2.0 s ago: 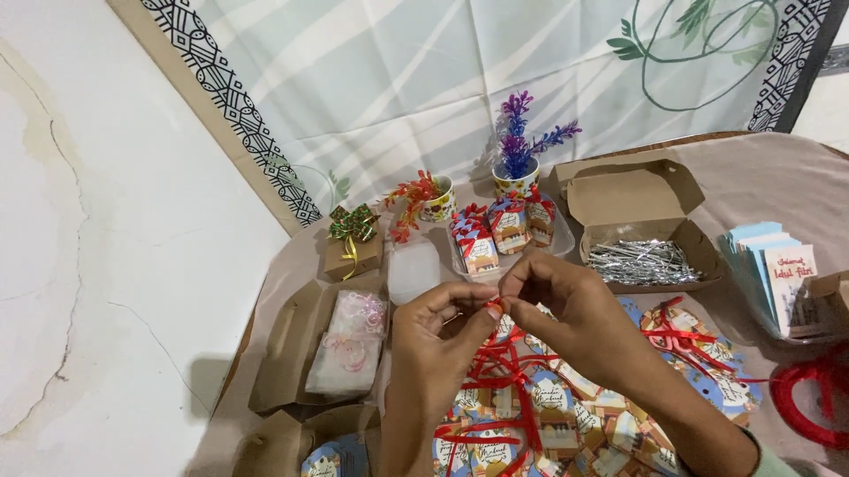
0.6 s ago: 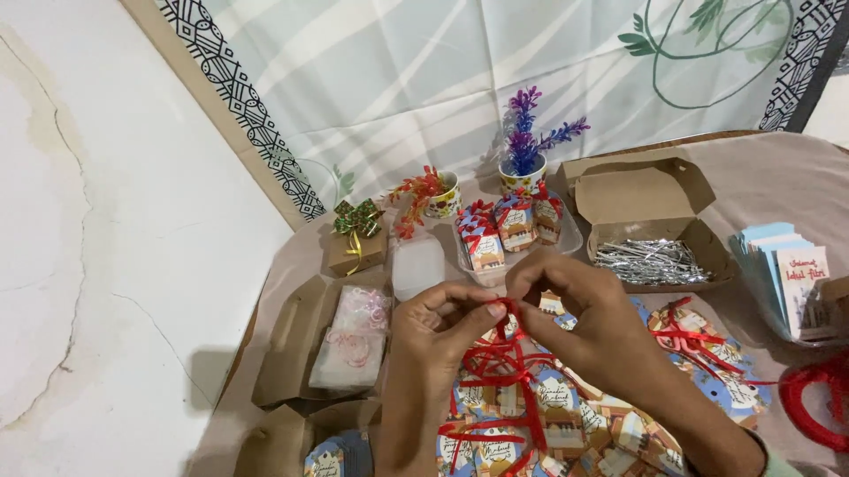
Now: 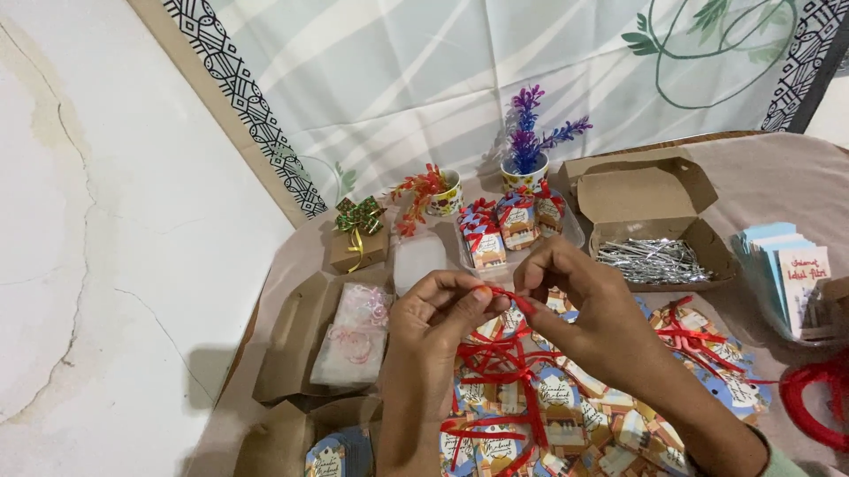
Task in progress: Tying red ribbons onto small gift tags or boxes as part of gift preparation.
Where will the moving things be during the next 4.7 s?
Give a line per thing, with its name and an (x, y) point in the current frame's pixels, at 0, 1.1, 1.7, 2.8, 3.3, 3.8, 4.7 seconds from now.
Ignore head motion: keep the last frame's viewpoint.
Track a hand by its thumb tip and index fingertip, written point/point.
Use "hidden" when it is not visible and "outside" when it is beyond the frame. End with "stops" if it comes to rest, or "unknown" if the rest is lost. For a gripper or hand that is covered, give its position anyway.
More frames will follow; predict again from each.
short red ribbon piece: (505, 295) (507, 302) (409, 311) (520, 297) (517, 301) (506, 310) (505, 304)
left hand: (482, 297)/(481, 287) (523, 319)/(499, 263) (446, 311)/(412, 258) (521, 311)/(506, 272) (519, 309)/(506, 268) (514, 318)/(510, 311) (500, 307)/(500, 306)
right hand: (521, 315)/(530, 297) (528, 321)/(529, 292) (594, 273)/(605, 246) (536, 307)/(541, 312) (527, 291)/(537, 303) (525, 306)/(527, 308) (517, 312)/(512, 309)

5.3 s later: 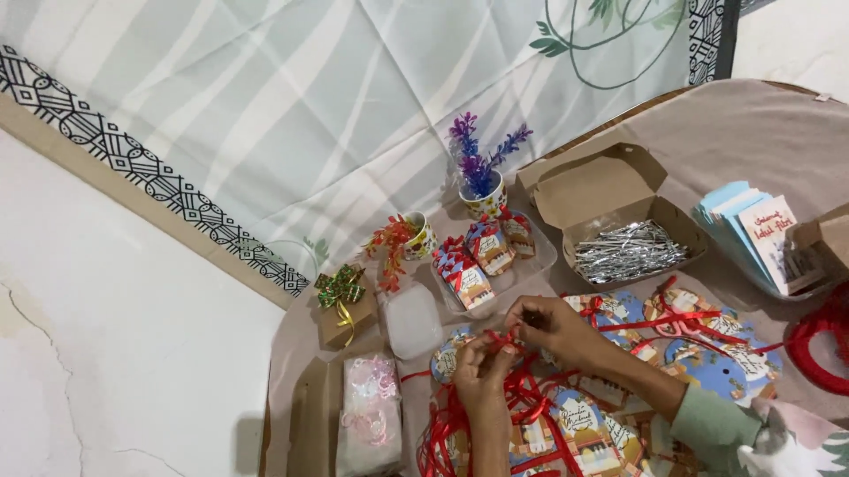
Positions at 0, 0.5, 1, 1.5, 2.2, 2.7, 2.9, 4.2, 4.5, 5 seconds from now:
short red ribbon piece: (503, 339) (508, 341) (491, 333) (495, 334) (494, 334) (506, 333) (510, 335) (495, 339) (473, 342) (447, 350)
left hand: (510, 350)/(495, 338) (515, 351)/(512, 345) (495, 343)/(472, 323) (501, 344)/(470, 323) (498, 342)/(470, 322) (513, 347)/(495, 334) (509, 346)/(503, 337) (497, 342)/(487, 336) (476, 347)/(456, 337) (450, 359)/(443, 350)
right hand: (514, 338)/(510, 335) (512, 335)/(508, 331) (504, 362)/(488, 318) (508, 355)/(494, 320) (505, 361)/(490, 324) (509, 339)/(505, 338) (512, 337)/(512, 340) (513, 336)/(506, 331) (517, 340)/(505, 328) (537, 364)/(525, 367)

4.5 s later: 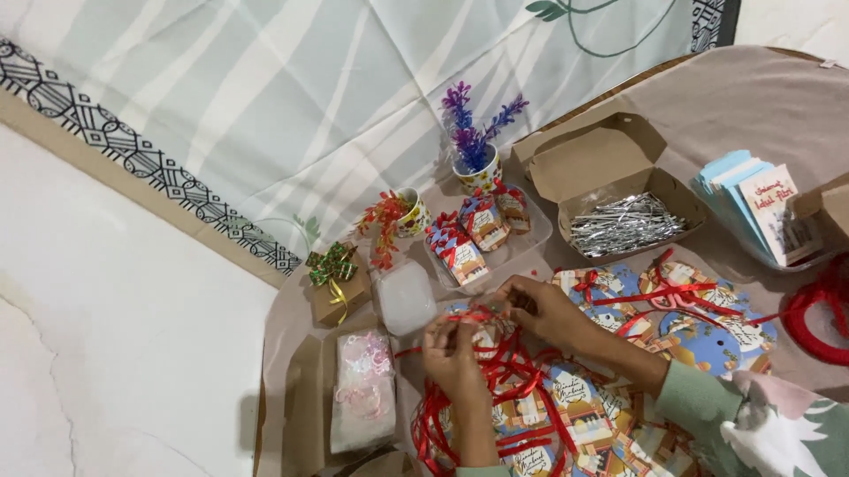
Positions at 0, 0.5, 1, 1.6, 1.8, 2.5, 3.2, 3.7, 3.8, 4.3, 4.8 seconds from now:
short red ribbon piece: (467, 318) (442, 326) (458, 332) (510, 322) (510, 309) (498, 309) (503, 323) (487, 321) (486, 321) (487, 318) (478, 321)
left hand: (470, 323)/(450, 313) (444, 335)/(437, 326) (445, 337)/(437, 329) (476, 308)/(482, 296) (493, 305)/(512, 298) (482, 328)/(500, 331) (496, 339)/(499, 344) (462, 324)/(478, 333) (456, 323)/(470, 334) (442, 315)/(457, 312) (447, 318)/(456, 315)
right hand: (511, 316)/(499, 304) (531, 339)/(519, 342) (529, 329)/(518, 329) (542, 309)/(539, 310) (535, 307)/(526, 311) (524, 298)/(522, 293) (519, 326)/(519, 324) (520, 325)/(520, 327) (518, 326)/(516, 328) (504, 327)/(511, 323) (501, 308)/(507, 312)

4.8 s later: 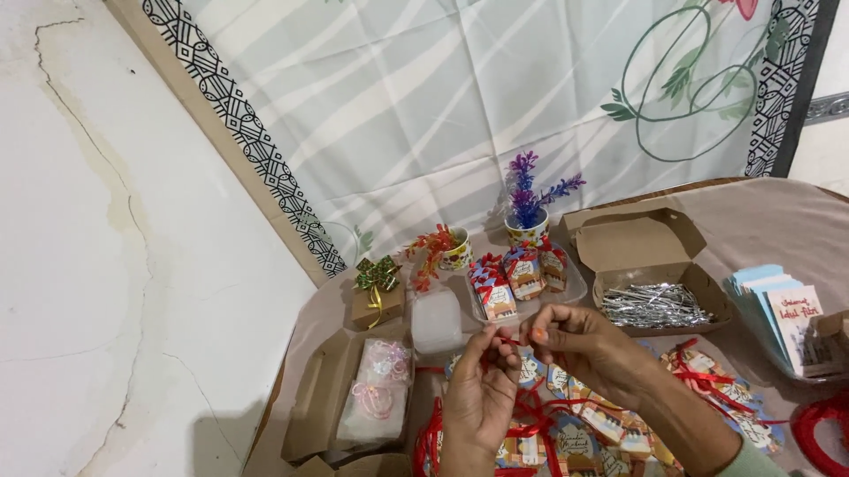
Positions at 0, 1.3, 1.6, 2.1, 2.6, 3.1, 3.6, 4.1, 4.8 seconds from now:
short red ribbon piece: (512, 342) (514, 326) (515, 324) (520, 332) (516, 337) (518, 341) stops
left hand: (485, 332)/(492, 333) (508, 336)/(504, 329) (511, 338)/(508, 328) (511, 340)/(505, 332) (511, 343)/(508, 336) (523, 352)/(519, 336) (524, 355)/(522, 345) (507, 349)/(508, 341) (516, 353)/(513, 342)
right hand: (536, 335)/(541, 340) (528, 333)/(522, 336) (528, 337)/(517, 331) (529, 338)/(520, 334) (526, 349)/(525, 343) (529, 350)/(523, 345) stops

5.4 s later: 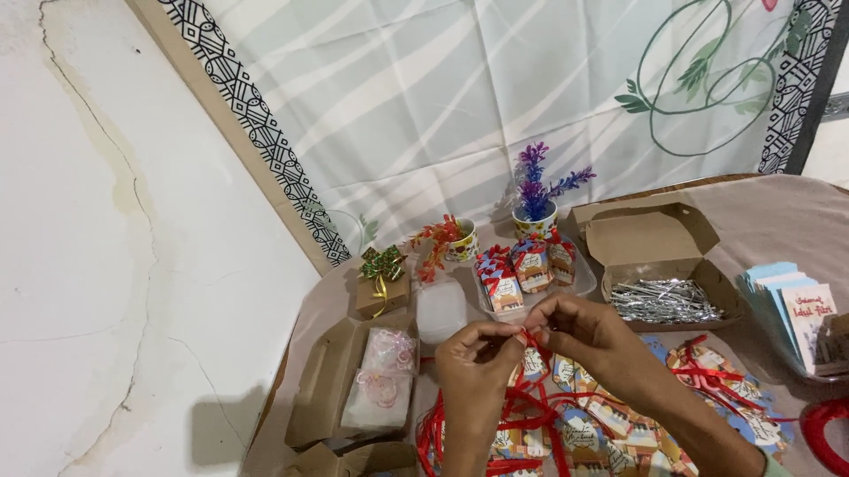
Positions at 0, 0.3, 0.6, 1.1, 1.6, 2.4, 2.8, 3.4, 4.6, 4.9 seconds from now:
left hand: (522, 345)/(520, 334) (519, 346)/(516, 335) (519, 349)/(514, 336) (521, 345)/(515, 336) (509, 337)/(504, 329) (513, 341)/(509, 331) (514, 340)/(507, 331) (523, 346)/(514, 335) (532, 365)/(519, 328) (521, 355)/(501, 319)
right hand: (538, 341)/(528, 335) (537, 354)/(522, 339) (534, 356)/(524, 344) (537, 355)/(535, 333) (537, 361)/(534, 342) (538, 379)/(516, 322) (538, 354)/(536, 348) (532, 347)/(532, 344) (531, 338)/(534, 349) (529, 344)/(524, 347)

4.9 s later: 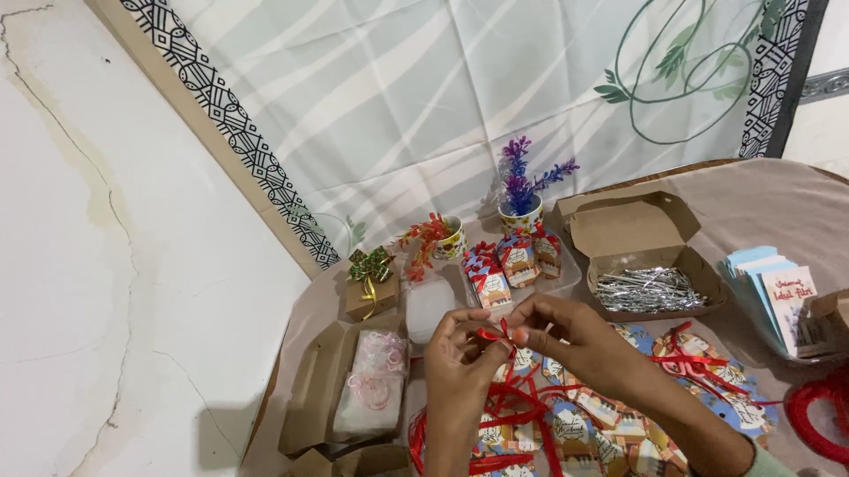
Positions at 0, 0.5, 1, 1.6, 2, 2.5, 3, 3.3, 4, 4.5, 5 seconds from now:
short red ribbon piece: (500, 335) (503, 335) (504, 339) (503, 338) (508, 339) (515, 340) (525, 340) (526, 339) (518, 337) (509, 332) (512, 331)
left hand: (508, 349)/(488, 313) (508, 351)/(492, 315) (522, 351)/(502, 317) (521, 351)/(502, 318) (522, 356)/(507, 319) (519, 355)/(503, 322) (517, 358)/(509, 323) (518, 357)/(506, 310) (524, 357)/(510, 322) (518, 350)/(503, 319) (520, 348)/(498, 324)

